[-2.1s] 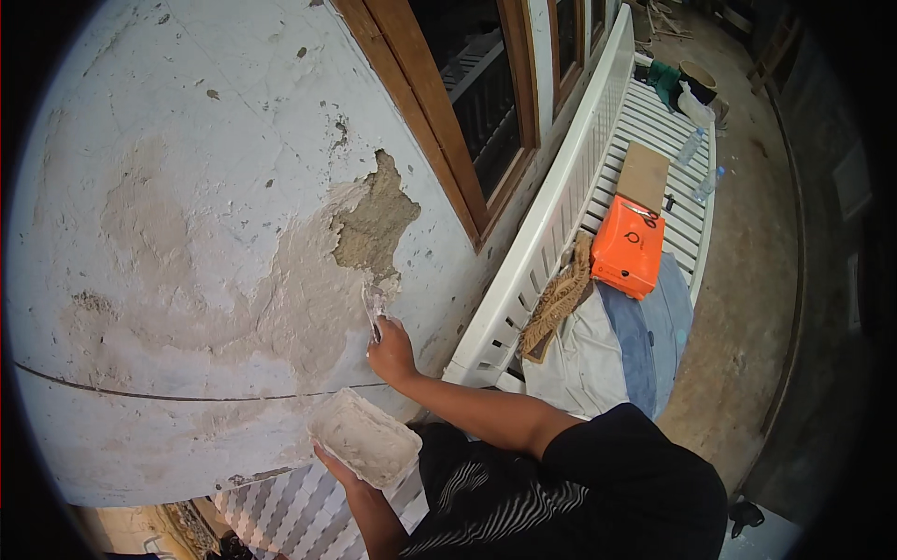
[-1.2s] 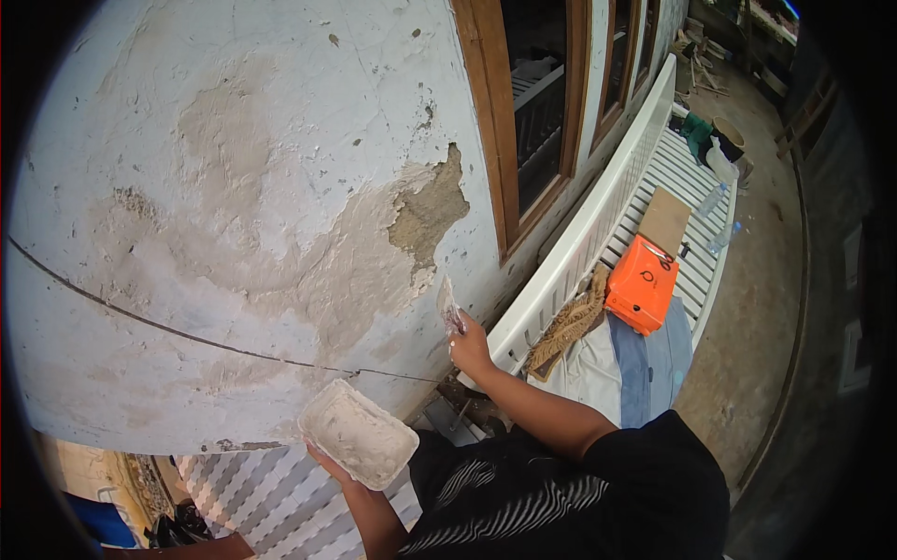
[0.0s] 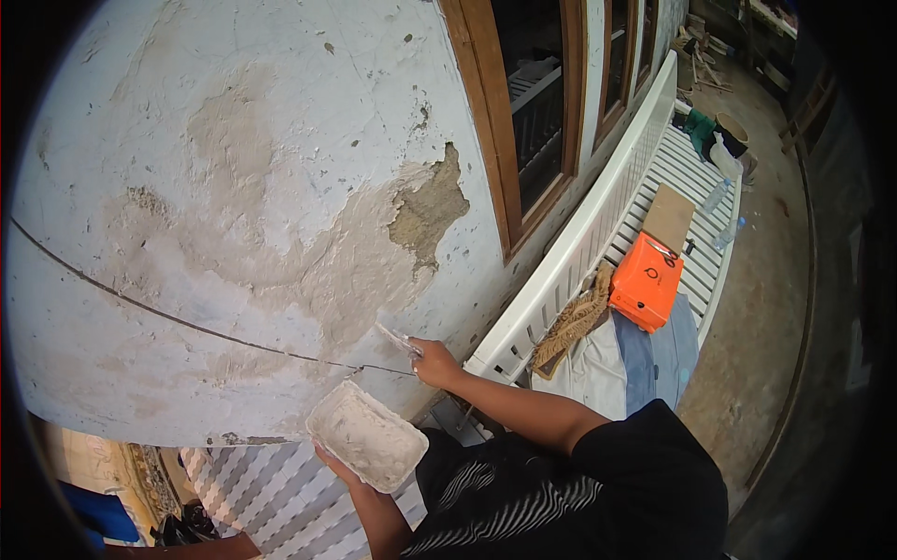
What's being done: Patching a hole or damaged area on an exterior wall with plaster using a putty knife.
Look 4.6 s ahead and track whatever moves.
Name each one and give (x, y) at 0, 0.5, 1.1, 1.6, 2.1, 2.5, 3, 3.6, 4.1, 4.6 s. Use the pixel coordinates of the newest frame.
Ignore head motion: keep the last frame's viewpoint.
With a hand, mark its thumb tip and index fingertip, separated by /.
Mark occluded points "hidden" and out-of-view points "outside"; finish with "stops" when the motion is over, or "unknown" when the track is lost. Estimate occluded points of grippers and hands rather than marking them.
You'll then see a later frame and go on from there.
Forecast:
red putty knife: (399, 340) (432, 295) (439, 317) (463, 290) (455, 279) (488, 242) (446, 302) (489, 265) (460, 313) (493, 310)
rectangular plastic tub of plaster: (367, 435) (361, 439) (357, 441) (351, 446) (357, 440) (359, 441) (362, 440) (364, 438) (364, 433) (386, 413)
left hand: (310, 437)/(328, 405) (306, 444)/(324, 411) (303, 444)/(321, 412) (298, 451)/(313, 419) (304, 446)/(320, 414) (305, 446)/(322, 412) (305, 446)/(323, 411) (309, 441)/(327, 407) (309, 440)/(327, 404) (327, 425)/(349, 383)
right hand: (416, 356)/(409, 340) (430, 323)/(435, 302) (441, 339)/(440, 319) (458, 300)/(462, 286) (464, 267)/(454, 269) (501, 228)/(486, 226) (460, 288)/(445, 291) (502, 258)/(490, 254) (470, 301)/(458, 302) (511, 297)/(500, 294)

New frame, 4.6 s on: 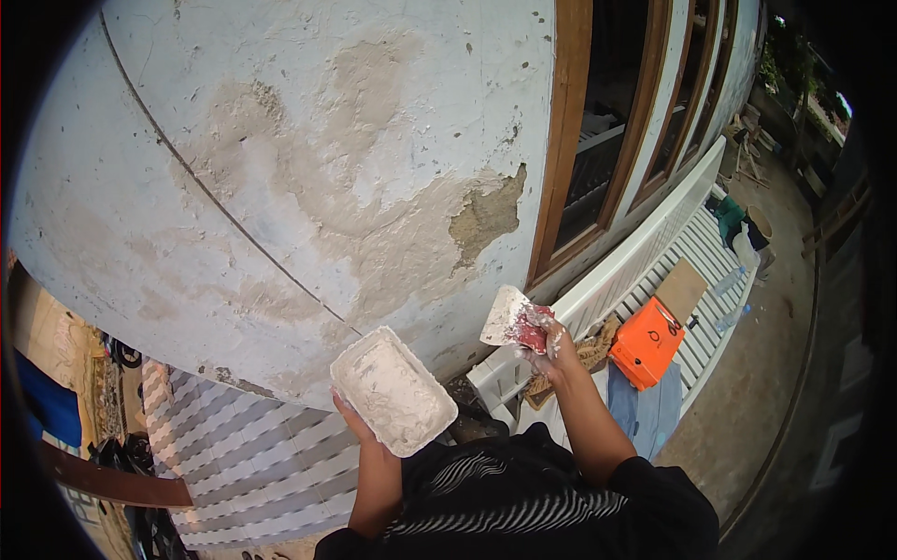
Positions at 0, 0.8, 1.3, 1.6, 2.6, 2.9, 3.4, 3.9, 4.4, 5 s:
red putty knife: (516, 322) (516, 300) (527, 252) (531, 254) (523, 256) (517, 265) (520, 264) stops
rectangular plastic tub of plaster: (392, 391) (374, 390) stops
left hand: (332, 386)/(365, 352) (314, 394)/(337, 360) (310, 401)/(331, 364) (311, 399)/(334, 363) stops
right hand: (536, 315)/(526, 310) (524, 298)/(521, 292) (531, 262)/(533, 249) (532, 261)/(539, 248) (531, 262)/(533, 251) stops

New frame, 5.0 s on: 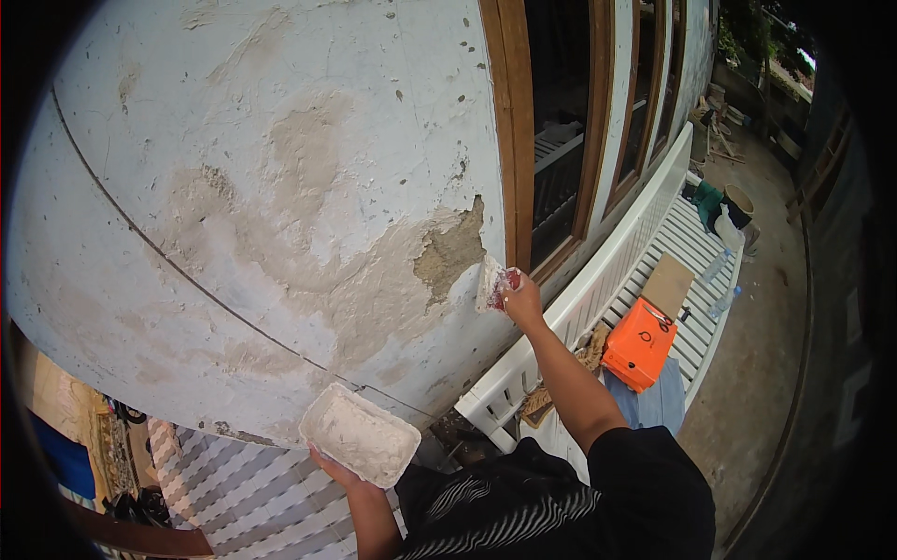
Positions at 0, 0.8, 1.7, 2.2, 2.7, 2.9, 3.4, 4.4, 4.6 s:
red putty knife: (495, 284) (498, 287) (496, 278) (487, 307) (441, 365) (418, 373) (423, 372) (406, 370) (415, 383)
rectangular plastic tub of plaster: (360, 435) (359, 435) (361, 436) (361, 435) (364, 421) (372, 422) (365, 415) (398, 420) (374, 418)
left hand: (309, 440)/(327, 407) (309, 441)/(328, 406) (310, 442)/(328, 408) (310, 442)/(326, 411) (312, 438)/(329, 398) (318, 436)/(336, 395) (310, 426)/(331, 386) (344, 425)/(369, 388) (329, 435)/(348, 393)
right hand: (504, 289)/(505, 279) (505, 297)/(503, 287) (496, 287)/(504, 271) (493, 309)/(494, 297) (452, 371)/(446, 355) (431, 382)/(426, 372) (432, 381)/(432, 373) (419, 377)/(425, 366) (426, 392)/(433, 377)

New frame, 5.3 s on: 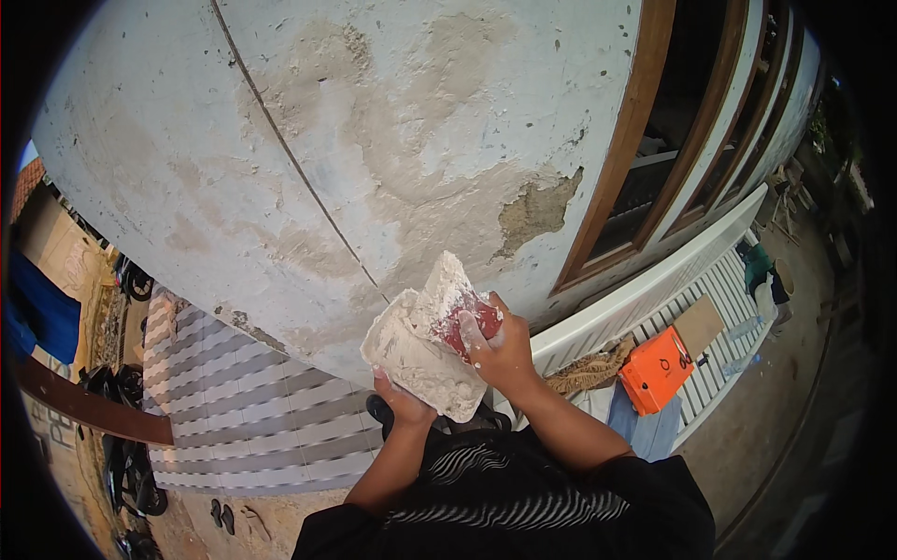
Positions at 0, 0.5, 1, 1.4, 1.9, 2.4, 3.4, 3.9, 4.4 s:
red putty knife: (458, 307) (471, 320) (462, 317) (449, 304) (475, 325) (471, 306) (455, 313) (434, 332) (440, 329)
rectangular plastic tub of plaster: (423, 357) (406, 351) (419, 353) (433, 358) (411, 348) (448, 361) (431, 363) (422, 364) hidden
left hand: (369, 366)/(396, 322) (361, 372)/(387, 320) (372, 372)/(398, 324) (388, 362)/(414, 325) (364, 367)/(381, 323) (399, 362)/(425, 328) unknown
right hand: (467, 319)/(474, 309) (474, 330)/(479, 323) (466, 331)/(477, 319) (455, 319)/(463, 306) (483, 337)/(490, 329) (476, 322)/(483, 314) (461, 328)/(466, 314) (442, 345)/(448, 326) (450, 328)/(442, 321)

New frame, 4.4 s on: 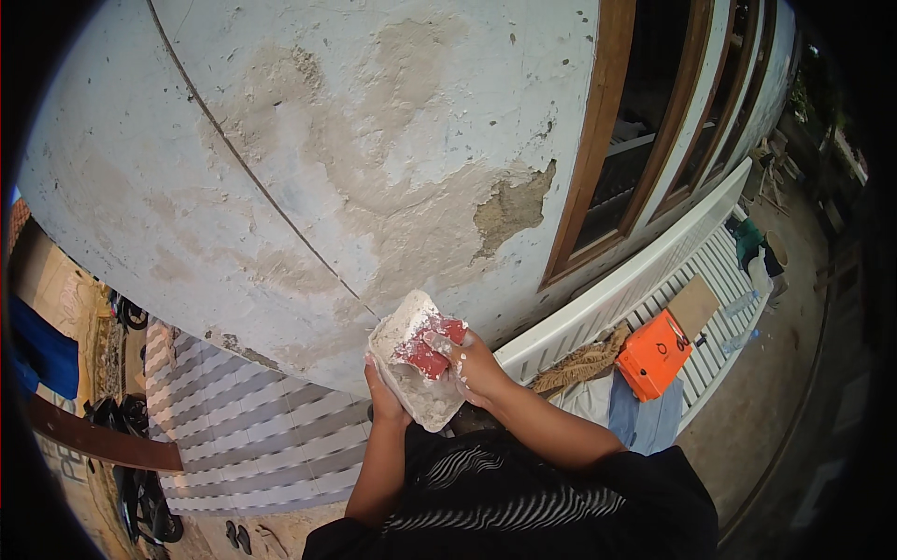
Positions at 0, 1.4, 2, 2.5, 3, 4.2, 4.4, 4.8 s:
red putty knife: (422, 336) (574, 188) (607, 128) (575, 179) (528, 211) (511, 247) (514, 266) (476, 302)
rectangular plastic tub of plaster: hidden (380, 379) (389, 373) (380, 378) (391, 375) (392, 374) (396, 365) (388, 369)
right hand: (431, 334)/(424, 328) (579, 192)/(575, 180) (617, 134)/(609, 124) (566, 191)/(570, 179) (525, 234)/(535, 217) (514, 270)/(515, 254) (519, 276)/(514, 264) (491, 301)/(484, 287)

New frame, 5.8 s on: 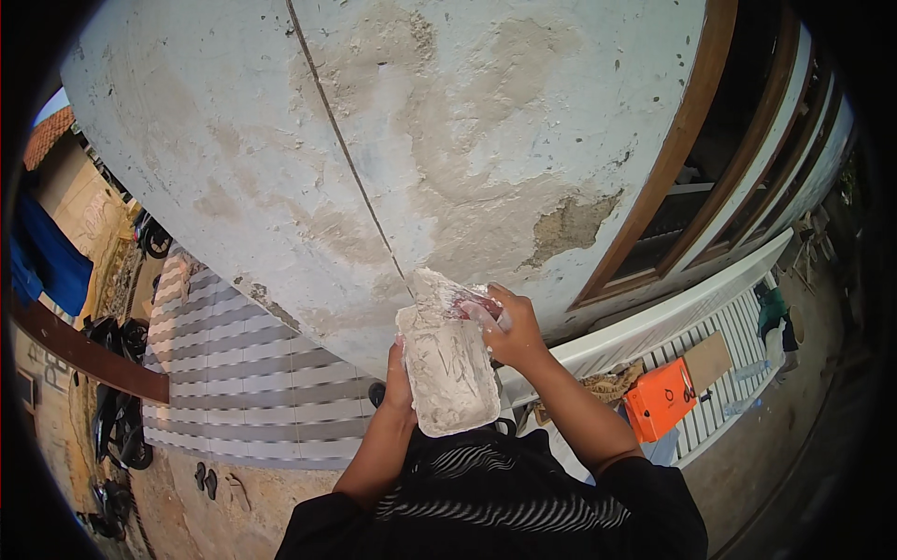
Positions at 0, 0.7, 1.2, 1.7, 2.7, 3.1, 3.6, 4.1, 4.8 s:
red putty knife: (455, 300) (428, 302) (426, 314) (429, 314) (634, 227) (644, 194) (668, 206) (582, 212) (566, 217)
rectangular plastic tub of plaster: (447, 367) (440, 376) (433, 364) (431, 370) (401, 361) (403, 360) (409, 361) (403, 365) (411, 365)
left hand: (396, 333)/(437, 323) (392, 329)/(441, 326) (371, 325)/(415, 308) (379, 325)/(424, 316) (352, 329)/(392, 312) (355, 328)/(394, 312) (363, 328)/(401, 312) (358, 331)/(396, 317) (366, 333)/(402, 318)
right hand: (477, 311)/(475, 297) (444, 308)/(442, 297) (437, 318)/(436, 310) (442, 308)/(440, 295) (644, 231)/(641, 220) (639, 192)/(639, 178) (672, 210)/(670, 197) (584, 232)/(588, 224) (561, 243)/(567, 229)

